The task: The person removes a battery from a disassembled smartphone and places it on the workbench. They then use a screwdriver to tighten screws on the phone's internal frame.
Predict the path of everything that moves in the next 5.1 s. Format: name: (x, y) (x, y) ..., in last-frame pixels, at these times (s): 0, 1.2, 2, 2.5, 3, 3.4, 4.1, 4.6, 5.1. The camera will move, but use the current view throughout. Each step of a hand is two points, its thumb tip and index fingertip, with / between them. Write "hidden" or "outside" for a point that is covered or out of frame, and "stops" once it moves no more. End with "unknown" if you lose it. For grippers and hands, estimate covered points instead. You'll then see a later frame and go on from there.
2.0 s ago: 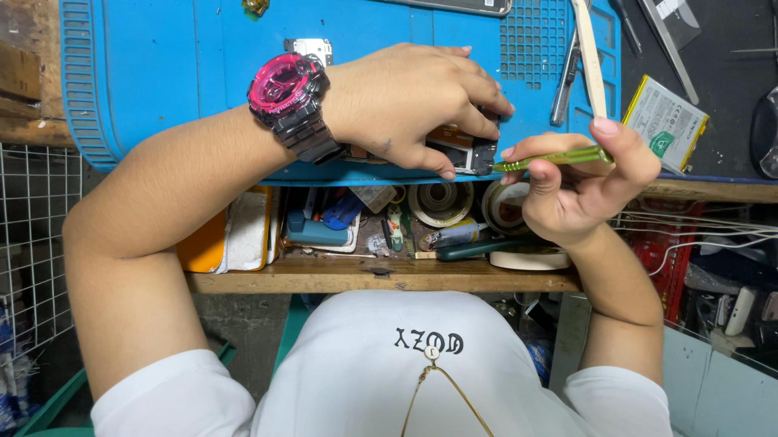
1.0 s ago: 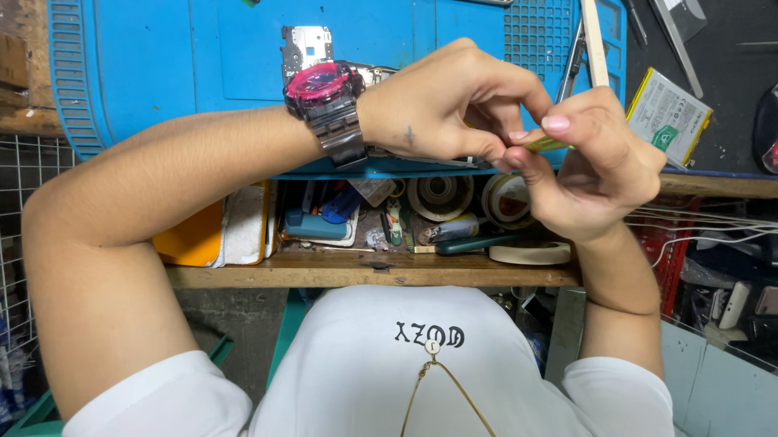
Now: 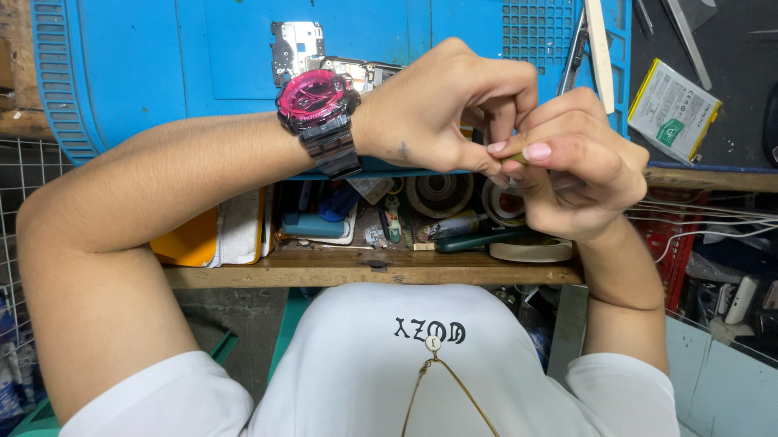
left hand: (508, 177)/(508, 130) (502, 180)/(498, 154) (504, 170)/(490, 151) (505, 179)/(478, 147) (506, 172)/(483, 142) (496, 177)/(482, 141) (503, 171)/(489, 151) (506, 175)/(486, 138) (494, 170)/(492, 152)
right hand: (496, 145)/(530, 141) (489, 156)/(521, 152) (496, 165)/(525, 159) (487, 162)/(522, 154) (492, 150)/(521, 139) (503, 149)/(520, 146) (496, 161)/(526, 157) (487, 160)/(519, 141) (503, 157)/(521, 156)

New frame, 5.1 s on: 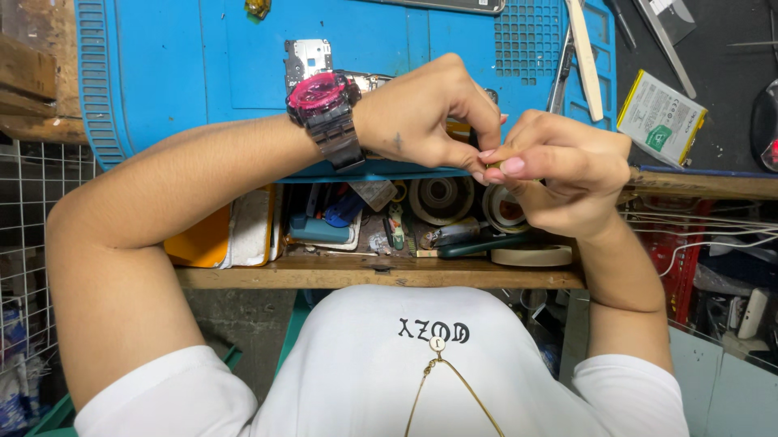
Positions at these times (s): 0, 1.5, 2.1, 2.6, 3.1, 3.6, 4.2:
green precision screwdriver: (496, 165) (502, 160) (503, 158) (513, 157) (503, 156) (516, 151) (514, 152)
left hand: (485, 175)/(483, 159) (490, 182)/(480, 158) (483, 179)/(493, 170) (502, 176)/(483, 149) (489, 170)/(485, 159) (487, 178)/(499, 152) (492, 178)/(498, 142)
right hand: (493, 163)/(506, 158) (488, 160)/(510, 144) (486, 160)/(515, 150) (483, 170)/(521, 143) (489, 159)/(505, 143) (490, 154)/(518, 133) (498, 150)/(521, 133)

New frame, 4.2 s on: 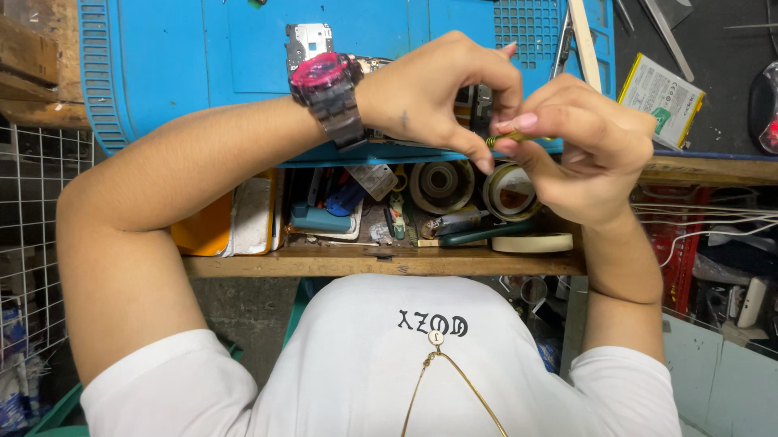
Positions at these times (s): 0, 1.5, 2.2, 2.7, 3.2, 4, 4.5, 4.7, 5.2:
green precision screwdriver: (513, 136) (590, 109) (586, 98) (542, 106) (525, 121) (525, 97) (523, 109) (519, 112) (528, 113)
left hand: (491, 164)/(496, 127) (471, 154)/(469, 137) (466, 101)/(472, 84) unknown
right hand: (496, 135)/(519, 115) (553, 111)/(642, 70) (558, 98)/(629, 60) (519, 110)/(572, 62) (503, 121)/(546, 84) (521, 97)/(535, 60) (502, 101)/(541, 83) (494, 105)/(529, 92) (501, 106)/(537, 90)

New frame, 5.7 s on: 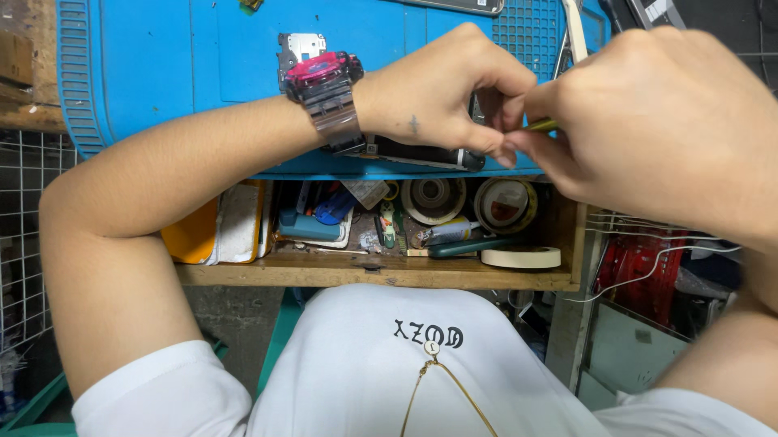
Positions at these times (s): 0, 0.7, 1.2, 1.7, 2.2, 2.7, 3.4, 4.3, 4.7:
green precision screwdriver: (539, 126) (492, 142) (492, 136) hidden hidden hidden (549, 103) (595, 62) (578, 67)
left hand: (510, 158)/(504, 127) (441, 176)/(472, 91) (482, 140)/(544, 82) (489, 122)/(506, 117) (501, 137)/(494, 110) (490, 130)/(493, 101) (481, 146)/(479, 121) (454, 134)/(470, 114) (448, 131)/(469, 108)
right hand: (531, 144)/(539, 128) (555, 147)/(555, 146) (550, 141)/(549, 142) (554, 140)/(545, 136) (536, 140)/(513, 136) (519, 138)/(487, 129) (551, 115)/(573, 95) (586, 69)/(593, 64) (570, 74)/(578, 71)

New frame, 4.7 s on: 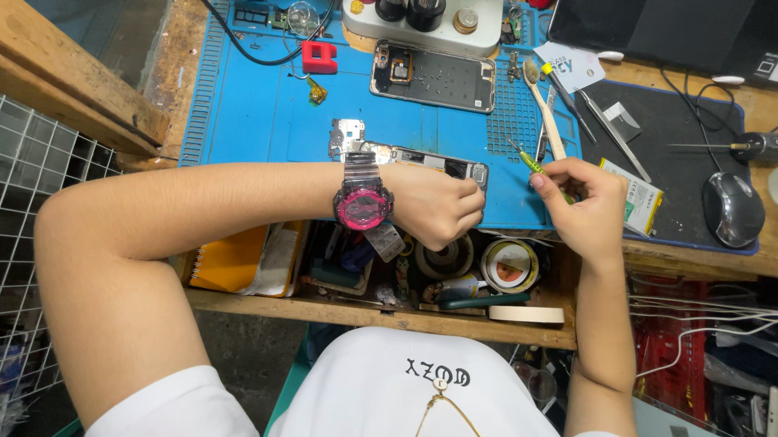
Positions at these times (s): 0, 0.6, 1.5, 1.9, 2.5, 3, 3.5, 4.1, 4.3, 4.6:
green precision screwdriver: (540, 171) (538, 174) (538, 175) (541, 176) (533, 182) (650, 220) (751, 256) (635, 233) (603, 227) (566, 200)
left hand: (440, 215)/(456, 198) (440, 213)/(454, 198) (446, 214)/(456, 200) (440, 218)/(456, 202) (449, 218)/(470, 198) (445, 215)/(463, 199) (444, 222)/(468, 202) (444, 226)/(471, 207) (442, 225)/(464, 208) (441, 222)/(461, 207)
right hand: (534, 176)/(541, 174) (532, 176)/(539, 174) (533, 180)/(540, 177) (535, 178)/(541, 173) (757, 206)/outside (685, 245)/(722, 234) (740, 264)/(743, 262) (628, 238)/(636, 234) (590, 225)/(598, 219) (555, 200)/(563, 193)

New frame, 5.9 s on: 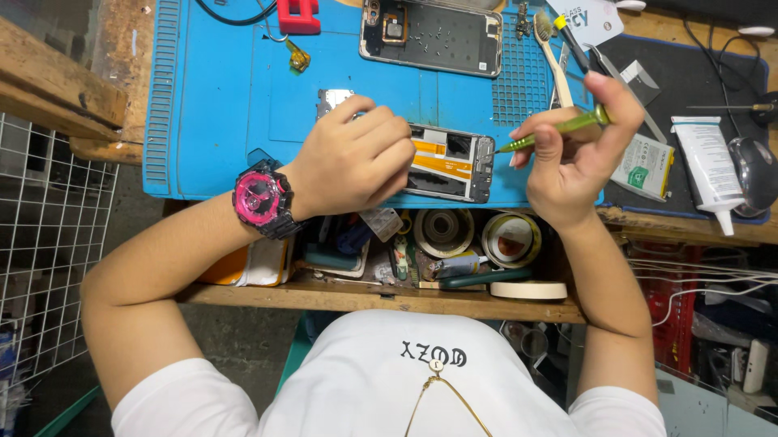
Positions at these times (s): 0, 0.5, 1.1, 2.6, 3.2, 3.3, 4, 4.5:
green precision screwdriver: (553, 130) (528, 139) (526, 126) (530, 132) (532, 127) (533, 122) (533, 125) (551, 139)
left hand: (406, 163)/(399, 153) (418, 167)/(429, 132) (507, 140)/(542, 97) (513, 144)/(521, 99) (518, 142)/(517, 101) (524, 144)/(518, 97) (517, 160)/(517, 95) (381, 211)/(386, 129)
right hand: (540, 127)/(586, 89) (514, 134)/(552, 97) (504, 116)/(531, 83) (508, 126)/(526, 111) (500, 126)/(525, 107) (503, 121)/(524, 102) (519, 122)/(538, 95) (501, 175)/(522, 111)

